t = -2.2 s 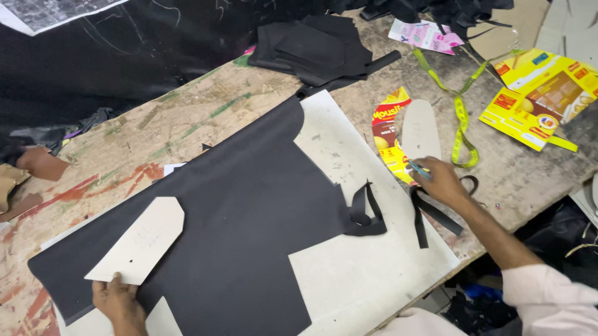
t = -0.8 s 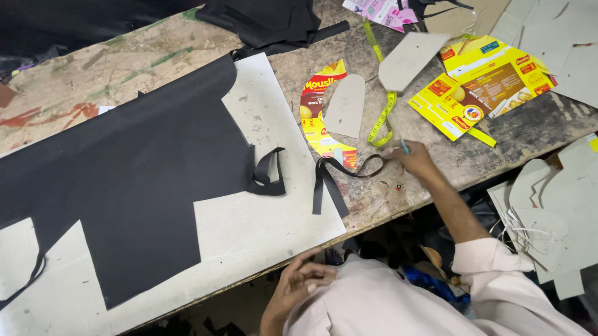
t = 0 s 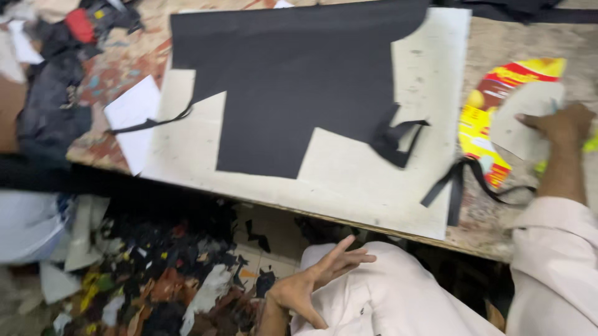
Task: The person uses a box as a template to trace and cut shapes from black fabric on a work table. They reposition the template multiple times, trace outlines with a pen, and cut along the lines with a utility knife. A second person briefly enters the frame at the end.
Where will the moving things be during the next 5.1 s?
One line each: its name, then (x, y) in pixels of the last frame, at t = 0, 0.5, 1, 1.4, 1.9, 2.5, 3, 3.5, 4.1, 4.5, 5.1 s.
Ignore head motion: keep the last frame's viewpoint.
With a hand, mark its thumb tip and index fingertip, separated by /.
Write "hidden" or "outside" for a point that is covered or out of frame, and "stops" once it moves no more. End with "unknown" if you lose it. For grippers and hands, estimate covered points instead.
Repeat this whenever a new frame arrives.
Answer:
rounded cardboard template with a yellow printed side: (525, 119) (384, 137) (274, 150) (270, 153) (268, 156) (265, 157) (266, 157) (266, 157) (266, 160) (272, 162) (273, 162)
blue utility knife: (555, 106) (363, 143) (220, 171) (216, 172) (227, 155) (228, 154) (228, 155) (227, 155) (224, 157) (224, 162) (198, 162)
left hand: outside/(352, 235) (255, 235)/(264, 193) (165, 161)/(160, 148) (168, 160)/(169, 152) (169, 160)/(170, 154) (162, 157)/(166, 150) (163, 155)/(166, 149) (161, 152)/(165, 151) (192, 147)/(212, 151) (197, 147)/(221, 154) (208, 153)/(223, 151)
right hand: (505, 119)/(559, 108) (409, 132)/(427, 131) (212, 153)/(219, 151) (209, 155)/(222, 151) (218, 157)/(225, 143) (219, 159)/(226, 145) (219, 159)/(228, 146) (218, 159)/(227, 147) (215, 160)/(224, 146) (217, 163)/(218, 157) (185, 163)/(179, 158)

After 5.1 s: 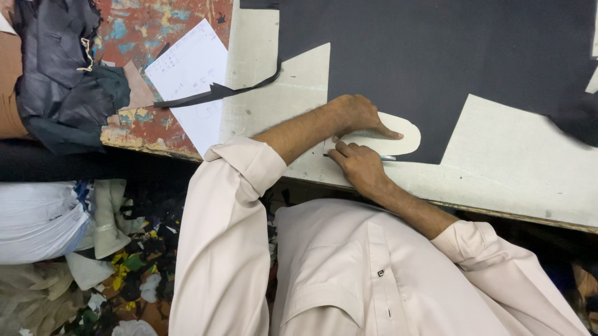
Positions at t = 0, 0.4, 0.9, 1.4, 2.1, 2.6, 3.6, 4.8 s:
rounded cardboard template with a yellow printed side: (376, 135) (384, 130) (387, 126) (378, 126) (375, 128) (377, 124) (363, 121) (329, 103)
blue utility knife: (366, 158) (382, 152) (477, 129) (432, 110) (346, 97) (369, 110) (419, 136) (370, 135)
left hand: (372, 142)/(393, 138) (370, 134)/(398, 132) (366, 125)/(411, 129) (352, 144)/(405, 128) (370, 162)/(397, 127) (368, 151)/(401, 122) (354, 131)/(413, 118) (320, 117)/(363, 101)
right hand: (342, 159)/(332, 152) (355, 160)/(348, 151) (447, 147)/(430, 142) (439, 119)/(430, 106) (352, 100)/(340, 94) (411, 113)/(396, 103) (415, 146)/(423, 132) (363, 139)/(377, 132)

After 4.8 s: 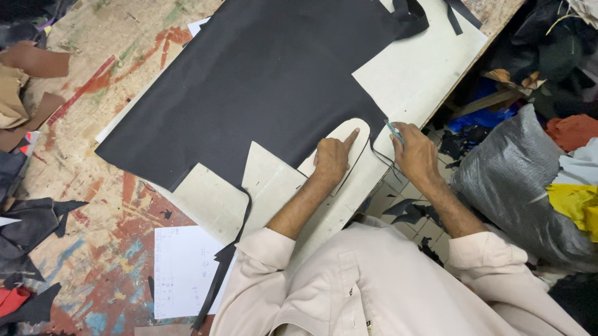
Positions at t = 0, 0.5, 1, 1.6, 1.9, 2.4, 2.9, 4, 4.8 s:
rounded cardboard template with a yellow printed side: (336, 151) (360, 143) (332, 78) (317, 49) (291, 32) (259, 16) (258, 18) (229, 3) (341, 95)
blue utility knife: (394, 133) (395, 114) (406, 98) (392, 98) (391, 106) (445, 25) (379, 88) (366, 48) (377, 66)
rounded black fabric cutout: hidden hidden (372, 135) (372, 135) (363, 137) (407, 18) (413, 21) stops
left hand: (342, 164)/(354, 126) (379, 158)/(366, 130) (335, 93)/(317, 83) (309, 65)/(300, 59) (283, 49)/(269, 42) (254, 32)/(236, 25) (256, 27)/(236, 18) (245, 19)/(208, 23) (318, 136)/(310, 132)
right hand: (395, 139)/(396, 127) (392, 119)/(388, 113) (407, 111)/(408, 94) (395, 107)/(391, 92) (396, 109)/(388, 101) (438, 34)/(452, 11) (382, 92)/(370, 82) (354, 50)/(348, 42) (369, 78)/(362, 63)

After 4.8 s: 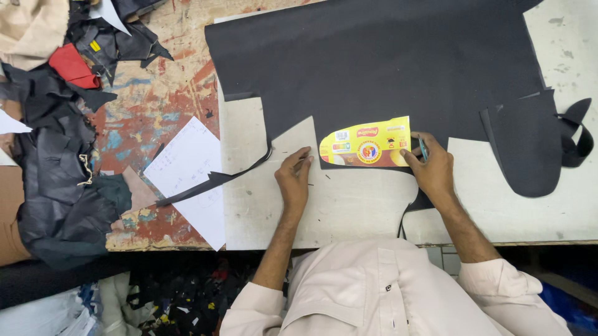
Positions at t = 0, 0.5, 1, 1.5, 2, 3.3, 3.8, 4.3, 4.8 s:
rounded cardboard template with a yellow printed side: (367, 145) (366, 147) (366, 147) (368, 148) (377, 151) (401, 132) (410, 134) (409, 131) (411, 127)
blue utility knife: (422, 148) (417, 149) (413, 152) (415, 155) (433, 150) hidden (464, 155) (364, 125) (403, 116)
left hand: (310, 159)/(307, 149) (320, 163)/(318, 150) (322, 163)/(320, 151) (323, 166)/(331, 154) (354, 143)/(384, 139) (412, 134)/(381, 136) (382, 146)/(409, 123) (428, 137)/(384, 125) (438, 134)/(385, 121)
right hand: (403, 153)/(413, 134) (402, 155)/(413, 141) (400, 157)/(410, 140) (403, 163)/(411, 144) (431, 159)/(429, 143) (420, 164)/(402, 159) (487, 155)/(463, 151) (380, 113)/(360, 122) (384, 113)/(366, 112)

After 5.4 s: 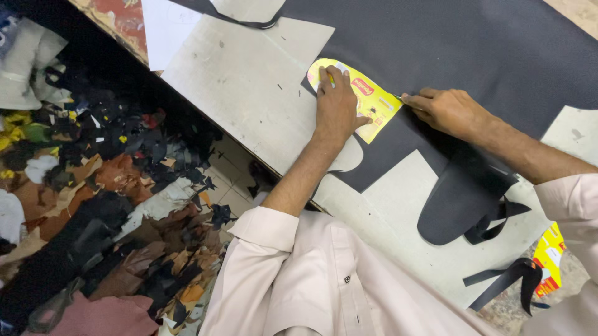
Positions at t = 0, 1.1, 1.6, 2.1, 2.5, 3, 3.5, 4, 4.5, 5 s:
rounded cardboard template with a yellow printed side: (356, 98) (336, 108) (337, 103) (358, 76) (368, 31) (366, 31) (357, 23) (356, 21) (354, 25) (350, 27)
blue utility knife: (404, 100) (347, 123) (310, 161) (307, 117) (286, 93) (248, 144) (450, 187) (440, 153) outside (592, 124)
rounded black fabric cutout: (462, 198) (462, 198) (462, 198) (462, 198) (462, 198) (462, 198) (462, 198) (440, 196) outside hidden
second rounded black fabric cutout: hidden hidden hidden (304, 86) (313, 73) (247, 123) (409, 183) (414, 184) outside hidden
left hand: (369, 122)/(343, 75) (330, 107)/(366, 83) (316, 103)/(342, 69) (315, 49)/(348, 19) outside (329, 7)/(352, 8) (338, 6)/(362, 10) (353, 10)/(373, 2) (354, 8)/outside (350, 9)/outside
right hand: (415, 113)/(403, 95) (344, 110)/(363, 99) (301, 167)/(318, 158) (307, 130)/(316, 115) (302, 103)/(308, 92) (245, 146)/(256, 131) (434, 186)/(454, 187) (430, 163)/(450, 149) outside (578, 117)/(583, 110)

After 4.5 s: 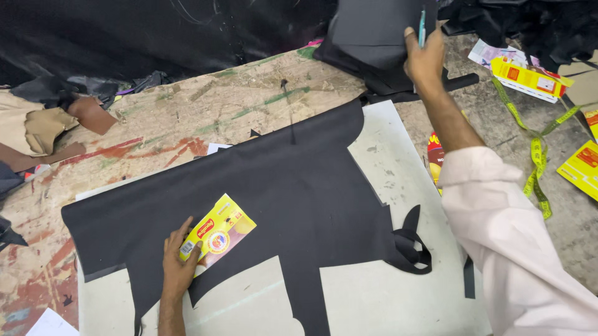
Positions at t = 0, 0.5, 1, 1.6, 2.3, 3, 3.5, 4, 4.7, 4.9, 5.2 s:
rounded cardboard template with a yellow printed side: (218, 233) (217, 237) (342, 260) (495, 147) (495, 147) (495, 147) hidden hidden hidden hidden hidden
large folded black fabric sheet: (262, 196) (262, 196) (262, 196) (262, 196) (248, 209) (244, 217) (308, 216) (341, 231) (337, 239) (326, 255) (312, 271)
blue utility knife: (422, 29) (391, 138) (400, 301) (427, 286) (394, 243) (384, 255) (457, 176) (387, 258) outside outside outside
left hand: (201, 246)/(191, 219) (200, 248)/(186, 220) (361, 305)/(336, 267) outside/(177, 332) outside outside outside outside outside/(179, 335) outside outside/(168, 324)
right hand: (405, 25)/(416, 18) (381, 143)/(378, 136) (388, 312)/(388, 282) (416, 295)/(417, 284) (372, 256)/(403, 242) (360, 258)/(381, 267) (419, 200)/(444, 198) unknown

